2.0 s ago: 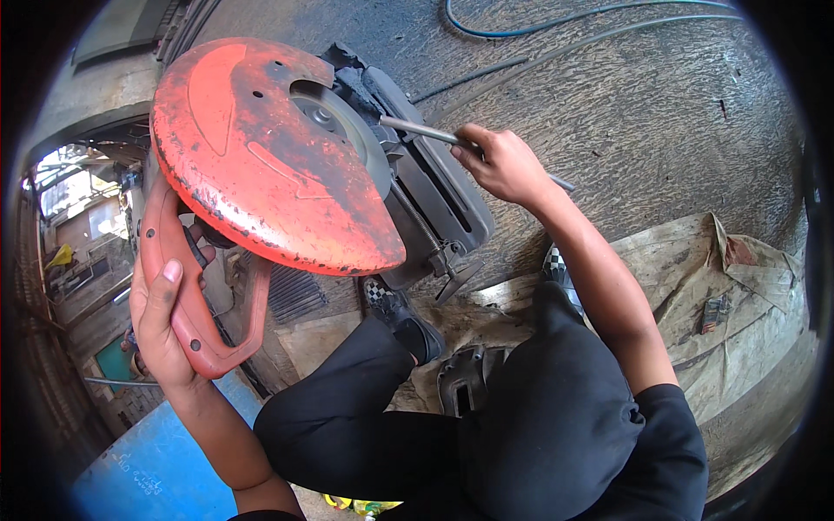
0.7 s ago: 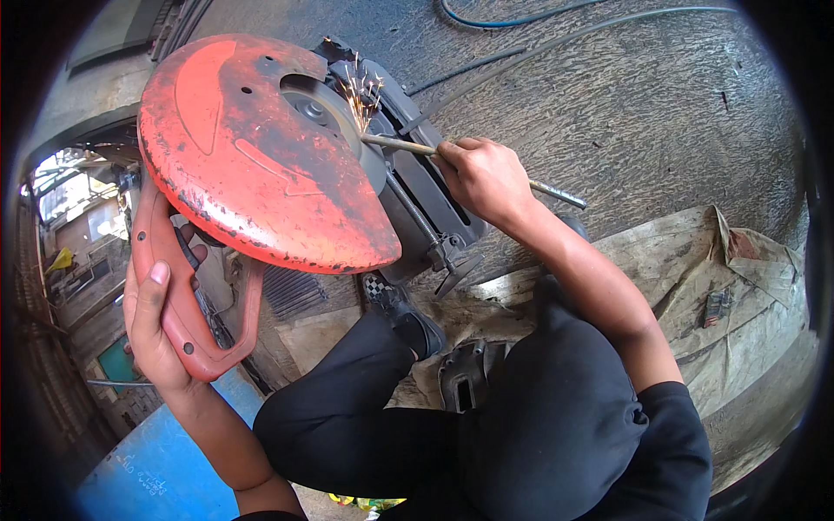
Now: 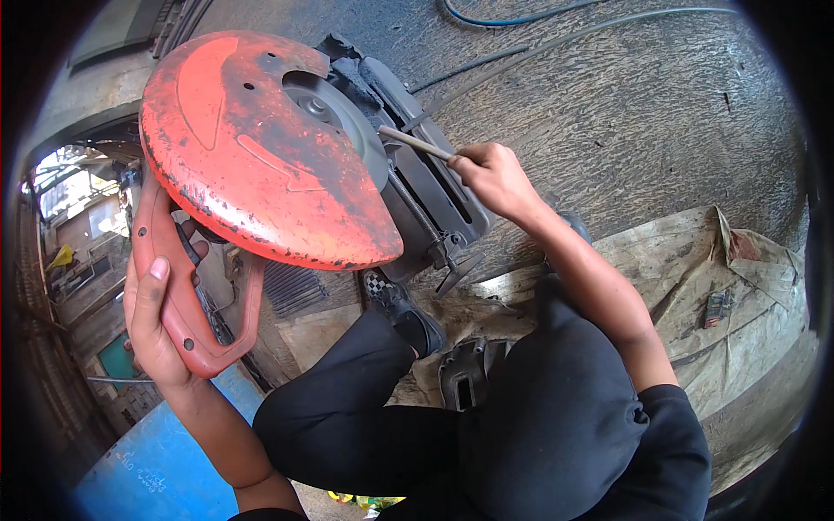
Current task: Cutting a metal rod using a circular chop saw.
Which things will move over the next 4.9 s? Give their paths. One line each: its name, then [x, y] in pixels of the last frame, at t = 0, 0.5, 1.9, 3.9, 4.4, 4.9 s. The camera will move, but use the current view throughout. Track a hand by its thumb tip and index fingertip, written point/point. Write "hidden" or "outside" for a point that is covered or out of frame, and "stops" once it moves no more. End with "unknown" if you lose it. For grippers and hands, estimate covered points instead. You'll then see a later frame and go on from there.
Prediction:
short metal rod: [469, 165] [476, 150] [484, 148] [462, 72] [466, 71] [487, 125]
right hand: [458, 167]/[456, 170] [459, 149]/[457, 151] [460, 143]/[462, 146] [443, 90]/[423, 86] [440, 92]/[423, 88] [480, 132]/[473, 122]

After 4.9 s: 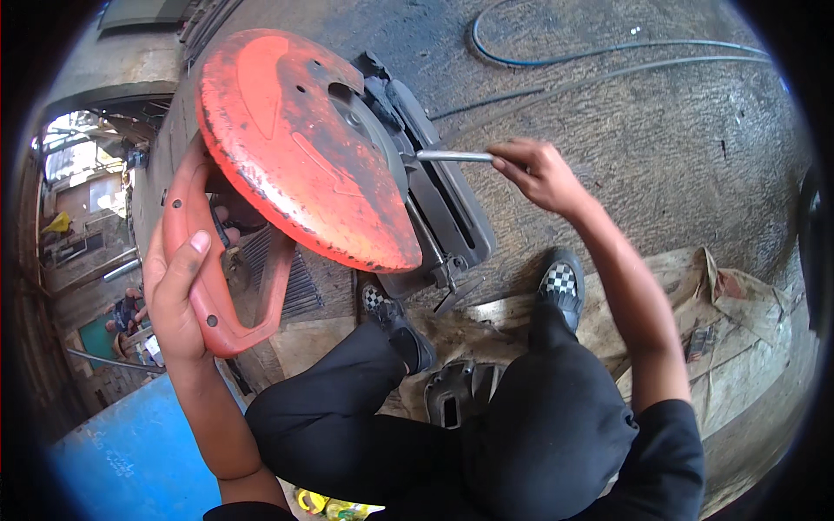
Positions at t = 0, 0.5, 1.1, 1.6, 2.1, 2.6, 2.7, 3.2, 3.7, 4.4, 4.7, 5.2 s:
short metal rod: [499, 159] [537, 181] [493, 205] [483, 187] [460, 216] [460, 219] [459, 220] [458, 215] [465, 221] [462, 216] [461, 210] [467, 208]
right hand: [492, 165]/[486, 155] [550, 155]/[547, 143] [494, 215]/[502, 216] [480, 203]/[474, 201] [457, 198]/[447, 224] [445, 211]/[451, 230] [445, 213]/[451, 227] [445, 217]/[448, 204] [458, 196]/[449, 224] [445, 203]/[447, 221] [447, 207]/[451, 206] [454, 196]/[452, 210]

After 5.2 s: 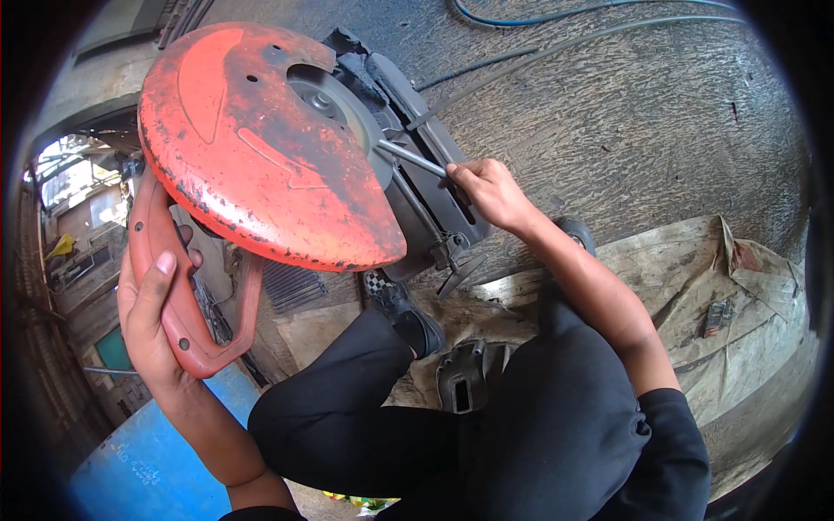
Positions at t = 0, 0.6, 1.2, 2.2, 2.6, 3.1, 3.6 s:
short metal rod: [463, 182] [458, 188] [478, 138] [461, 67] [460, 70] [548, 156] [99, 422]
red circular chop saw: [268, 151] [269, 151] [267, 151] [270, 151] [270, 155] [262, 162] [142, 351]
left hand: [163, 254]/[164, 210] [154, 251]/[160, 205] [165, 257]/[165, 212] [160, 254]/[158, 200] [161, 256]/[156, 200] [180, 212]/[181, 188] [283, 412]/[251, 293]
right hand: [446, 171]/[447, 185] [440, 171]/[444, 199] [451, 145]/[453, 137] [441, 93]/[424, 89] [437, 102]/[428, 98] [522, 159]/[523, 152] [94, 460]/[119, 350]

